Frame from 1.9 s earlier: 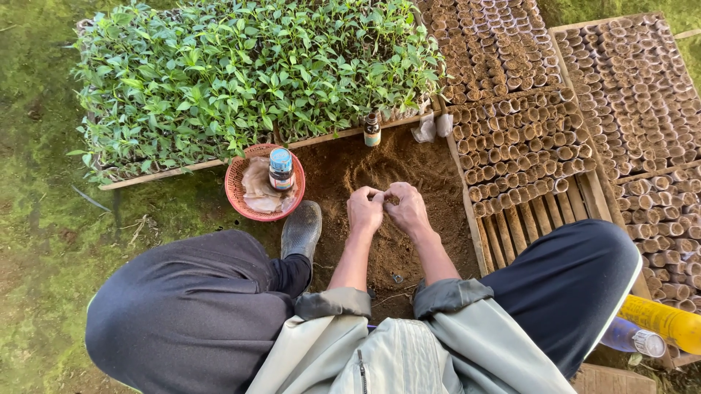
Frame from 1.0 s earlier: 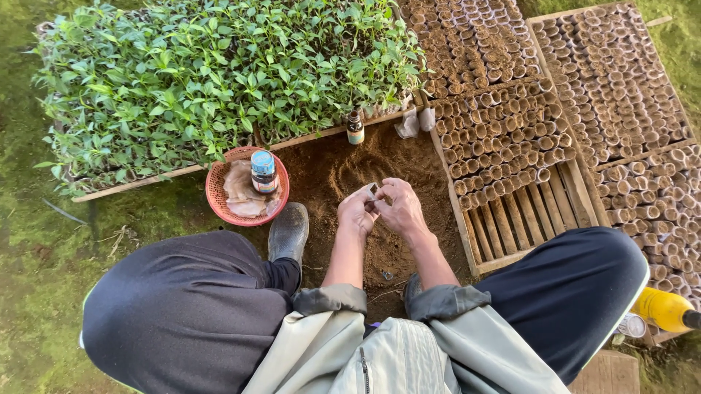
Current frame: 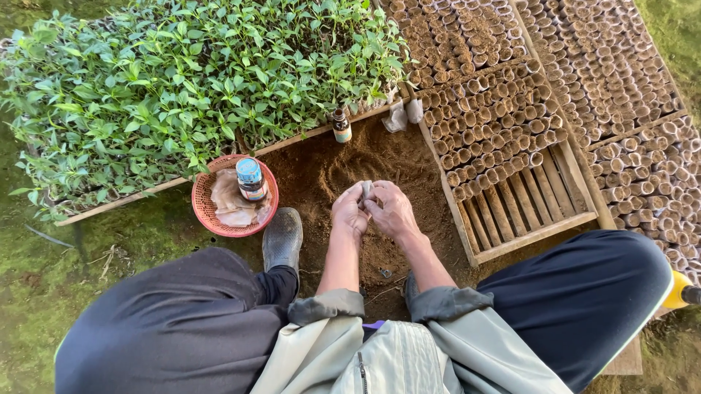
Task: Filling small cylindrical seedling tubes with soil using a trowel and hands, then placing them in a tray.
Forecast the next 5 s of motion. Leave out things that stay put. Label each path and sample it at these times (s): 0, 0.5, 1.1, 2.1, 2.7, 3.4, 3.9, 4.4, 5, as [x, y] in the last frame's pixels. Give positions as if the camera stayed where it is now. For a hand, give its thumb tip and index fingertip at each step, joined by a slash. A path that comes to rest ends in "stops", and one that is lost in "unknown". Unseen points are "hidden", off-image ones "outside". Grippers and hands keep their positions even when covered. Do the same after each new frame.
small soil-filled seedling tube: [366, 192] [351, 192] [343, 190] [344, 188] [354, 191] [363, 193] [364, 194] [360, 188] [358, 193]
left hand: [359, 185]/[358, 182] [343, 182]/[345, 181] [333, 183]/[336, 179] [333, 181]/[337, 179] [344, 181]/[349, 184] [350, 186]/[352, 182] [352, 186]/[354, 183] [352, 186]/[358, 182] [347, 185]/[351, 184]
right hand: [366, 204]/[368, 204] [383, 191]/[390, 180] [356, 171]/[370, 152] [367, 187]/[363, 182] [373, 175]/[369, 177] [379, 181]/[376, 185] [376, 182]/[374, 188] [387, 171]/[383, 177] [379, 184]/[380, 189]

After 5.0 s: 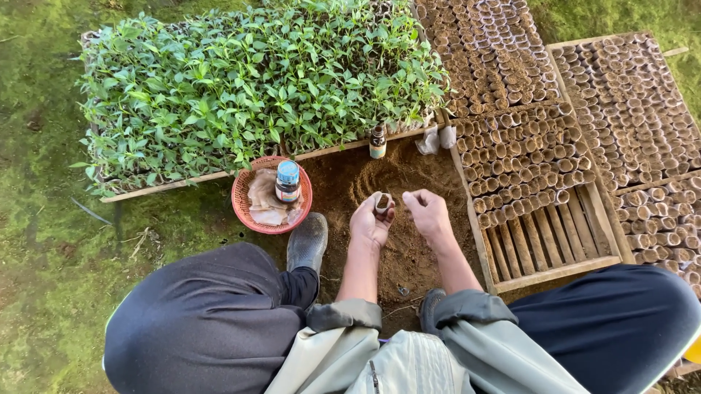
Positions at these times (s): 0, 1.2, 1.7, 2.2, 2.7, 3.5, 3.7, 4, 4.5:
small soil-filled seedling tube: [382, 204] [379, 198] [381, 199] [386, 200] [388, 205] [394, 201] [395, 203] stops
left hand: [373, 195]/[377, 195] [368, 193]/[378, 193] [375, 191]/[379, 192] [377, 195]/[382, 193] [382, 198]/[384, 197] stops
right hand: [406, 196]/[405, 201] [392, 211]/[401, 204] [395, 192]/[397, 198] [382, 198]/[392, 199] [386, 204]/[393, 200] [396, 196]/[399, 200] [397, 201]/[401, 203] [397, 199]/[399, 204] [395, 208]/[404, 207]

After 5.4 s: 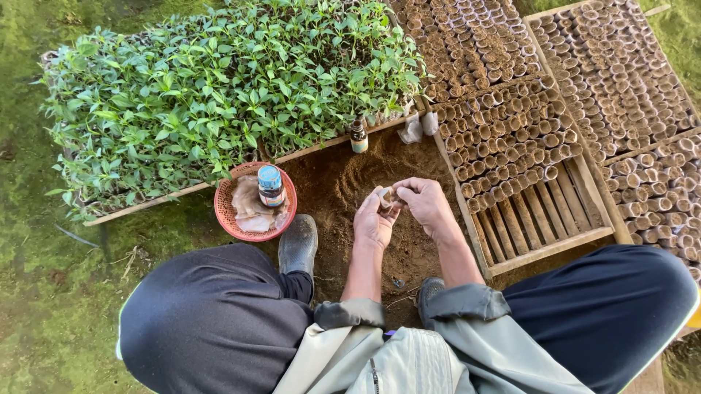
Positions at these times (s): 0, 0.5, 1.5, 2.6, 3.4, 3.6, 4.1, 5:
small soil-filled seedling tube: [387, 197] [388, 197] [385, 194] [353, 186] [360, 182] [364, 184] [370, 184] [373, 185]
left hand: [374, 193]/[377, 187] [375, 193]/[377, 186] [374, 192]/[378, 187] [344, 182]/[351, 179] [346, 177]/[354, 171] [348, 180]/[356, 172] [356, 179]/[362, 173] [366, 177]/[371, 175]
right hand: [398, 189]/[392, 185] [403, 193]/[393, 188] [396, 200]/[387, 190] [383, 193]/[395, 191] [387, 198]/[387, 187] [386, 173]/[383, 172] [377, 174]/[372, 171] [373, 182]/[370, 176]

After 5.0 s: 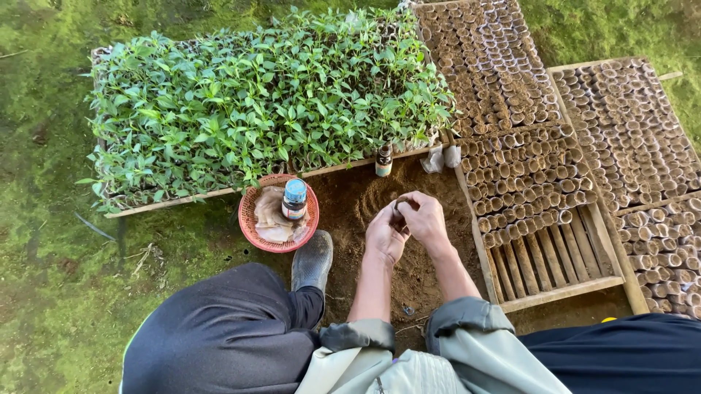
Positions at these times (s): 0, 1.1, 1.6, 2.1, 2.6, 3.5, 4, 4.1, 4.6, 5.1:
small soil-filled seedling tube: [398, 210] [381, 204] [392, 205] [407, 211] [413, 210] [371, 205] [366, 201] [368, 200] [374, 203] [386, 206]
left hand: [391, 202]/[396, 200] [373, 200]/[379, 198] [382, 202]/[389, 199] [398, 205]/[401, 200] [401, 206]/[406, 200] [358, 200]/[367, 200] [353, 197]/[362, 197] [354, 195]/[363, 197] [359, 196]/[368, 194] [373, 201]/[379, 197]
right hand: [399, 208]/[396, 201] [391, 255]/[387, 236] [399, 263]/[395, 261] [423, 208]/[423, 202] [432, 202]/[434, 197] [390, 220]/[392, 204] [377, 215]/[372, 199] [380, 220]/[375, 209] [392, 224]/[394, 217] [392, 203]/[393, 193]

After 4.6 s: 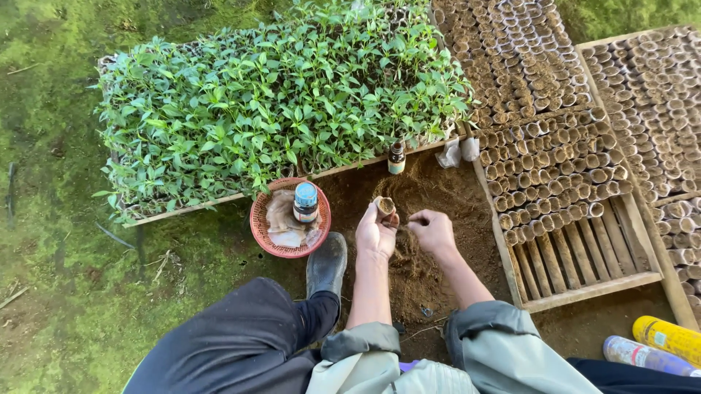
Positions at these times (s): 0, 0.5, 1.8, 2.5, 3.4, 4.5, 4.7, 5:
small soil-filled seedling tube: [386, 208] [396, 211] [475, 224] [640, 217] [636, 210] [615, 209] stops
left hand: [369, 201]/[379, 199] [384, 206]/[391, 202] [476, 223]/[466, 216] [485, 241]/[472, 205] [479, 241]/[468, 204] [463, 221]/[460, 208] [442, 216]/[446, 222] [437, 213]/[429, 223]
right hand: [405, 229]/[406, 221] [402, 212]/[403, 201] [486, 221]/[491, 212] [657, 211]/[662, 206] [653, 200]/[647, 200] [506, 165]/[505, 167] [462, 167]/[471, 166] [467, 164]/[468, 165]

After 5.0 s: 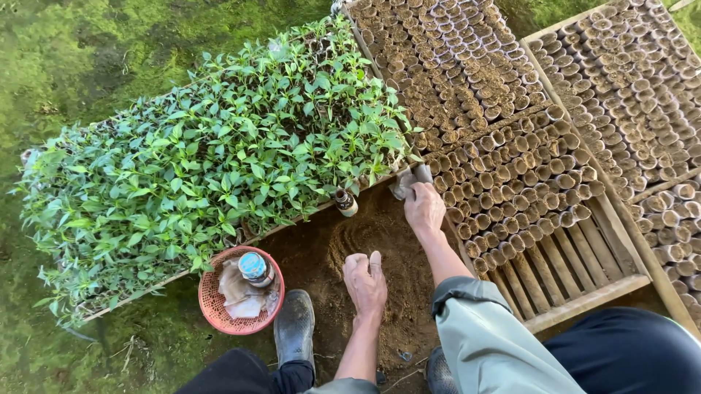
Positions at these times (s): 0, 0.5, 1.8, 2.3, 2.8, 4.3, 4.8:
empty translucent plastic seedling sleeve: [403, 184] [402, 179] [401, 262] [398, 265] [382, 268] [386, 266] [379, 258]
left hand: [377, 255]/[373, 265] [375, 253]/[373, 269] [366, 260]/[385, 269] [365, 266]/[389, 275] [374, 277]/[379, 279] [385, 274]/[384, 273] [371, 268]/[372, 271]
right hand: [408, 191]/[410, 191] [398, 205]/[396, 191] [407, 270]/[410, 258] [405, 272]/[409, 263] [406, 268]/[404, 267] [395, 262]/[393, 290] [382, 273]/[387, 266]

